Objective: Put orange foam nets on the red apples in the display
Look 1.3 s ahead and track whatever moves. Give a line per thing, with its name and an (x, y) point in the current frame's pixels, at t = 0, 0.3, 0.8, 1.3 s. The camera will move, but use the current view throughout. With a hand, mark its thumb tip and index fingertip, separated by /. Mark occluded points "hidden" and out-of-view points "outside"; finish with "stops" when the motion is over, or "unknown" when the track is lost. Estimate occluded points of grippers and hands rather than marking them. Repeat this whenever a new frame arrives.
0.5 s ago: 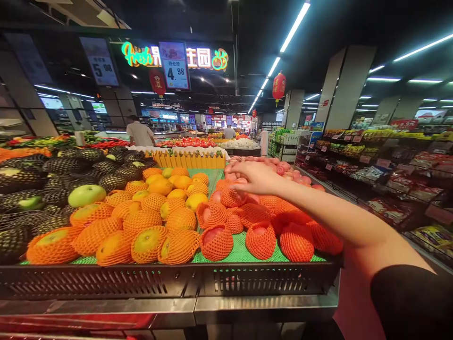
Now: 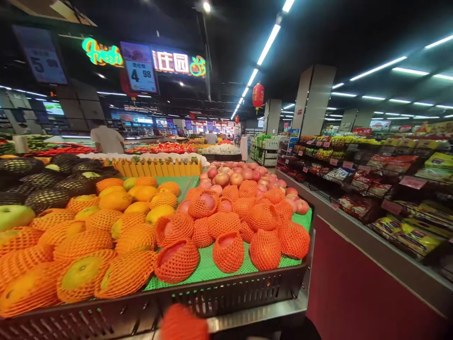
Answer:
orange foam net: hidden (250, 322) (259, 321) (257, 338)

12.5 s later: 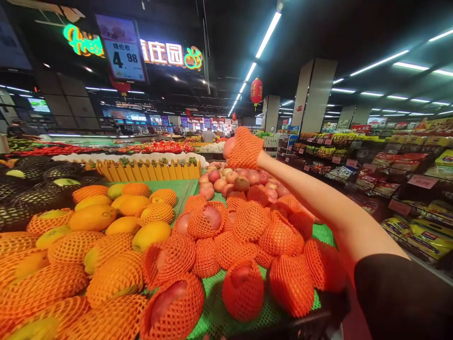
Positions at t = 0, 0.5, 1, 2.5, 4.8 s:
orange foam net: hidden hidden outside outside (215, 190)

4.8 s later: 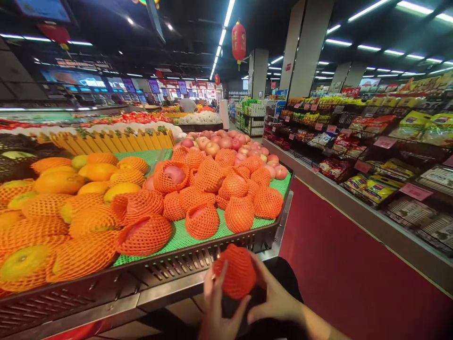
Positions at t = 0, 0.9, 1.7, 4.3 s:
orange foam net: (235, 271) (251, 273) (242, 282) (258, 288)
right hand: (245, 281)/(247, 242) (253, 285)/(266, 266) (254, 286)/(250, 291) unknown

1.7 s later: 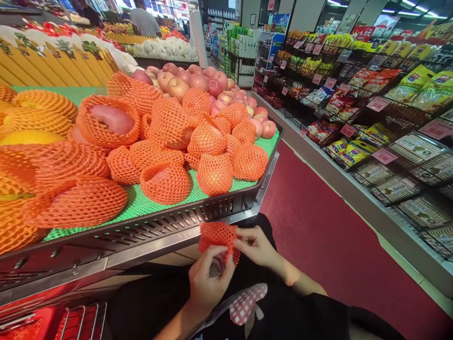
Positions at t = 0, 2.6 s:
orange foam net: (218, 241) (236, 241)
left hand: (227, 254)/(228, 252) (220, 242)/(217, 228)

